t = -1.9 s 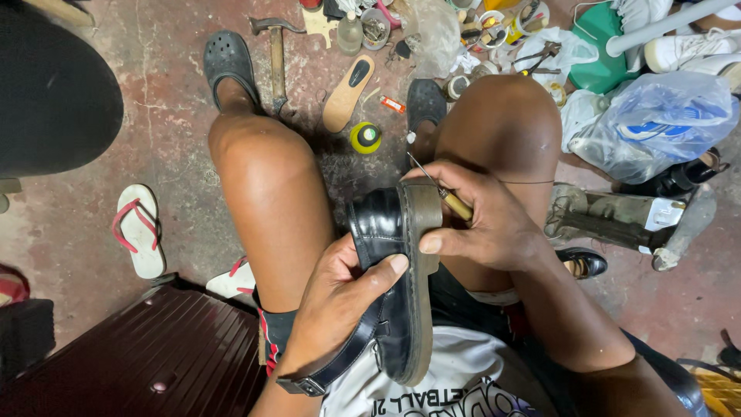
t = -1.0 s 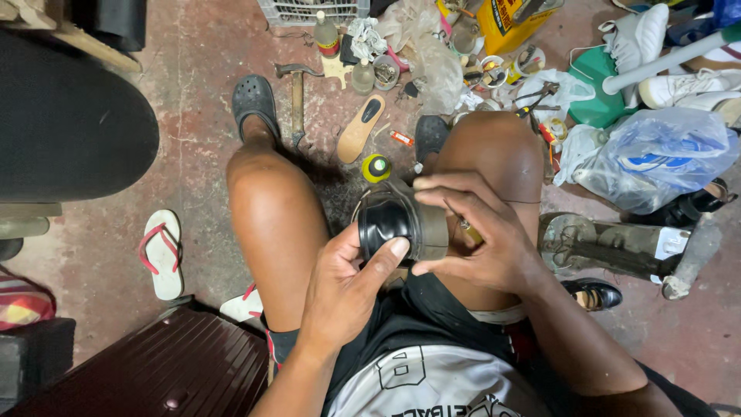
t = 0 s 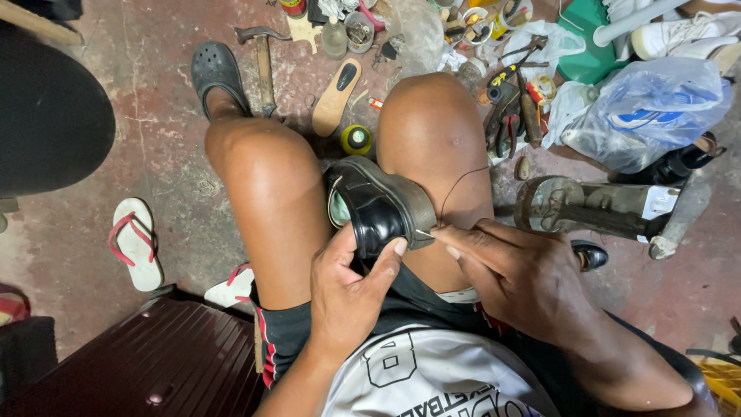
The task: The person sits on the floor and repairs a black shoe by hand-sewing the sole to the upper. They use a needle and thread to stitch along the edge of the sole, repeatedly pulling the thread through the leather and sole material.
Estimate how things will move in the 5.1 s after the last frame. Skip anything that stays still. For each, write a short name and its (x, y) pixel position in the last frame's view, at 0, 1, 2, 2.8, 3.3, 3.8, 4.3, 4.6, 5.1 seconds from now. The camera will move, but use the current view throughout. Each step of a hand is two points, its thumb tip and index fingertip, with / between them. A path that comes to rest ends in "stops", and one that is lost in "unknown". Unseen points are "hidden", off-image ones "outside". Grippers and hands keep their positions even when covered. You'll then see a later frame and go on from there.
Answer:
black leather strap shoe: (380, 211) (362, 196) (370, 213) (361, 221) (369, 215) (345, 198) (345, 198) (345, 198) (358, 215)
wooden-handled stitching awl: (446, 241) (448, 233) (505, 233) (489, 226) (479, 221) (463, 237) (470, 263) (451, 253) hidden
thin black thread: (457, 181) (457, 181) (445, 183) (458, 179) (455, 202) (440, 213) (430, 251) (396, 261) (443, 200)
left hand: (401, 242)/(398, 231) (419, 247)/(405, 238) (337, 290)/(341, 294) (386, 253)/(389, 249) (378, 239)/(392, 235) (403, 265)/(387, 237) (352, 269)/(355, 219) (411, 283)/(374, 187) (428, 286)/(353, 179)
right hand: (461, 257)/(443, 230) (477, 264)/(446, 232) (481, 235)/(482, 223) (454, 259)/(430, 238) (451, 243)/(498, 212) (435, 252)/(480, 240) (436, 284)/(439, 267) (428, 277)/(423, 251) (674, 66)/(677, 62)

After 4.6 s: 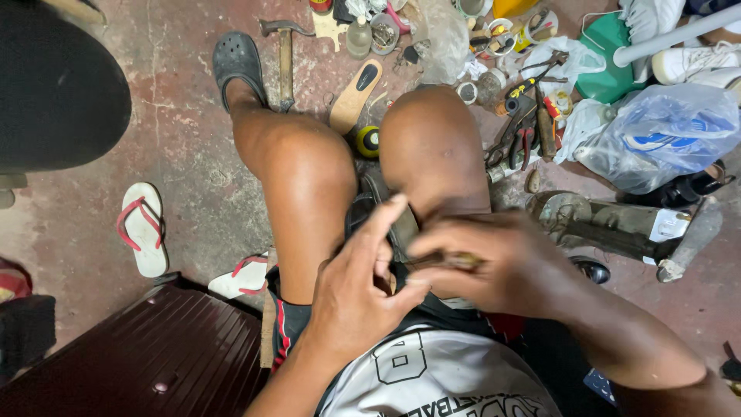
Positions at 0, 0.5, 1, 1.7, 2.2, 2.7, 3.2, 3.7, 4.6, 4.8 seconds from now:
black leather strap shoe: (380, 203) (380, 221) (382, 223) (418, 220) (427, 220) (417, 217) (416, 220) (407, 211) (395, 223) (403, 223)
wooden-handled stitching awl: (461, 261) hidden hidden (524, 240) (525, 241) (506, 240) (525, 256) (512, 247) (489, 231) (484, 218)
thin black thread: (408, 264) (451, 206) (457, 218) hidden hidden hidden (485, 220) (472, 219) (450, 217) (466, 216)
left hand: (421, 286)/(394, 194) (438, 290)/(375, 185) (340, 258)/(341, 234) (396, 252)/(362, 274) (330, 240)/(325, 236) (429, 242)/(423, 242) (415, 244)/(423, 236) (414, 253)/(429, 234) (397, 257)/(398, 257) (402, 249)/(407, 251)
right hand: (437, 282)/(434, 256) (683, 93)/(686, 89) (475, 259)/(445, 226) (494, 259)/(497, 208) (488, 257)/(495, 203) (464, 258)/(467, 204) (470, 274)/(493, 177) (490, 243)/(493, 256) (490, 225)/(486, 244) (487, 214)/(472, 223)

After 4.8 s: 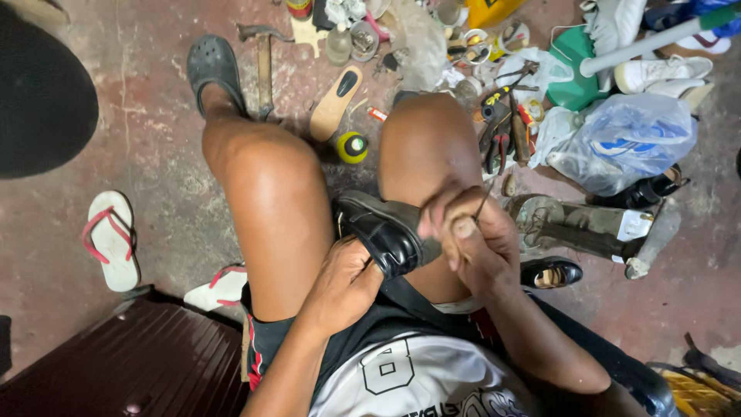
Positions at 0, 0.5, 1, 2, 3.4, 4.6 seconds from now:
black leather strap shoe: (387, 232) (407, 224) (407, 223) (387, 217) (371, 187) (369, 216)
wooden-handled stitching awl: (465, 226) (505, 243) (482, 222) (490, 221) hidden (492, 244)
thin black thread: (448, 223) (484, 220) hidden hidden (477, 208) (463, 209)
left hand: (386, 257)/(391, 258) (406, 262)/(395, 261) (423, 255)/(423, 265) (378, 242)/(389, 217) (393, 247)/(377, 253) (393, 251)/(384, 243)
right hand: (468, 222)/(454, 231) (495, 234)/(503, 254) (440, 224)/(455, 240) (492, 188)/(458, 191) (442, 263)/(443, 252) (466, 245)/(473, 240)

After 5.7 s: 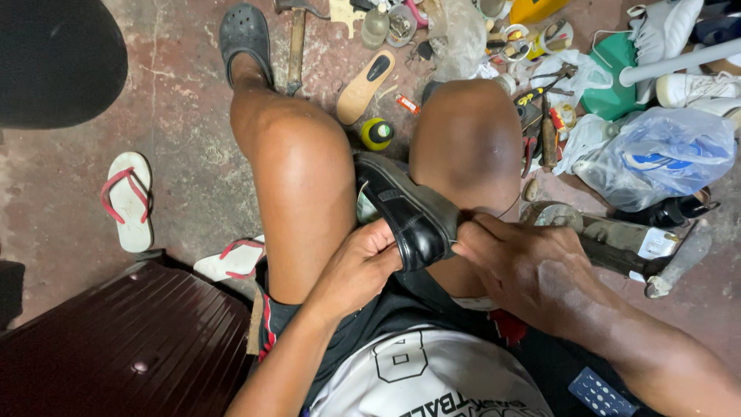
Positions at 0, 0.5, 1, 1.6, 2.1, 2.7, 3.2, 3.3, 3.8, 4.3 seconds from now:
black leather strap shoe: (405, 213) (410, 212) (409, 196) (409, 196) (409, 196) (409, 196) (405, 213) (405, 213) (400, 215) (407, 182)
wooden-handled stitching awl: hidden (490, 231) (497, 242) (488, 251) (475, 242) (460, 255) (472, 255) (475, 255) (490, 254) (510, 242)
thin black thread: (509, 205) (475, 226) (467, 226) (451, 229) (443, 237) (407, 260) (467, 227) (469, 223) (460, 196) hidden
left hand: (414, 245)/(435, 233) (405, 245)/(424, 232) (430, 278)/(414, 249) (395, 262)/(400, 231) (414, 232)/(413, 226) (440, 271)/(417, 184) (447, 282)/(398, 180) (446, 280)/(394, 176) (349, 252)/(355, 229) (453, 249)/(448, 233)
right hand: (471, 256)/(471, 243) (481, 244)/(533, 228) (474, 252)/(516, 245) (461, 266)/(464, 238) (453, 256)/(457, 230) (439, 275)/(433, 251) (684, 129)/(684, 103) (707, 123)/(706, 86) (477, 258)/(458, 221) (460, 250)/(489, 206)

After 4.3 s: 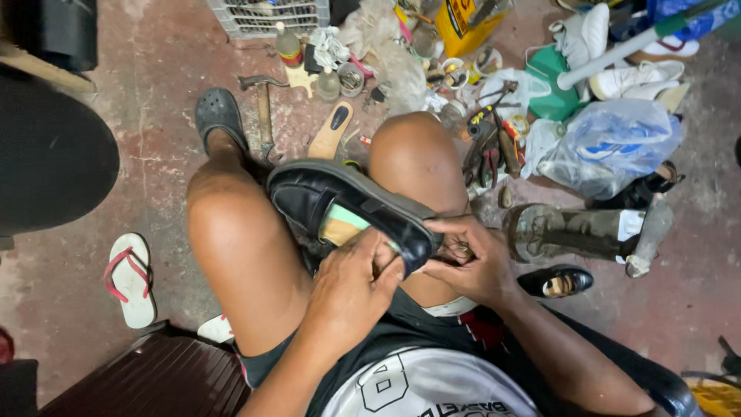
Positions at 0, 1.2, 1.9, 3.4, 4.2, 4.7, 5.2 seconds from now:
black leather strap shoe: (353, 214) (364, 214) (339, 208) (340, 217) (324, 216) (346, 219) (330, 225)
wooden-handled stitching awl: (459, 249) (466, 269) hidden (405, 257) (403, 249) (462, 248) (456, 247)
thin black thread: hidden (434, 240) hidden (406, 208) stops
left hand: (399, 264)/(392, 251) (363, 264)/(365, 263) (373, 265)/(381, 263) (353, 260)/(353, 245) (291, 282)/(294, 282) (355, 285)/(301, 240) (356, 272)/(352, 262)
right hand: (418, 265)/(433, 221) (425, 295)/(433, 203) (373, 246)/(390, 252) (419, 274)/(396, 258) (406, 254)/(409, 245) (442, 252)/(446, 250) (436, 253)/(441, 252)

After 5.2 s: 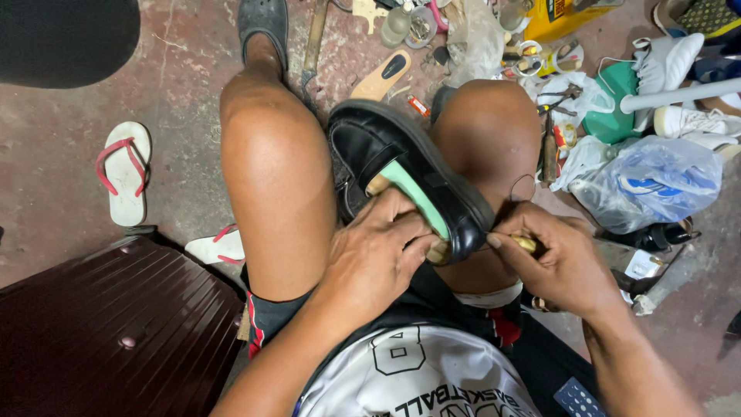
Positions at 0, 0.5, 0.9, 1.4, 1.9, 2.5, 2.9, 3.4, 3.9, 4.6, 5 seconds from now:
black leather strap shoe: (410, 181) (415, 178) (413, 178) (413, 181) (436, 175) (436, 175) (436, 175) (421, 182) (422, 183) (427, 182) (421, 184)
wooden-handled stitching awl: (522, 243) (505, 244) (511, 242) (520, 239) (528, 237) (492, 271) (478, 267) (481, 266) (484, 265) (485, 254) (486, 248)
thin black thread: (521, 190) (516, 188) (510, 189) (506, 191) (502, 210) (511, 206) (449, 262) (475, 201) (496, 218) (354, 242) (318, 250)
left hand: (429, 241)/(425, 229) (390, 209)/(402, 228) (398, 240)/(413, 221) (401, 245)/(408, 236) (387, 247)/(382, 220) (417, 250)/(422, 213) (461, 276)/(456, 192) (461, 287)/(433, 183) (393, 246)/(399, 207) (309, 249)/(272, 288) (414, 241)/(414, 207)
right hand: (497, 243)/(502, 244) (478, 243)/(487, 237) (483, 257)/(473, 243) (486, 262)/(483, 242) (502, 243)/(541, 241) (461, 290)/(471, 255) (457, 276)/(460, 258) (687, 175)/(687, 163) (492, 269)/(472, 242) (434, 261)/(448, 216) (446, 257)/(457, 219)

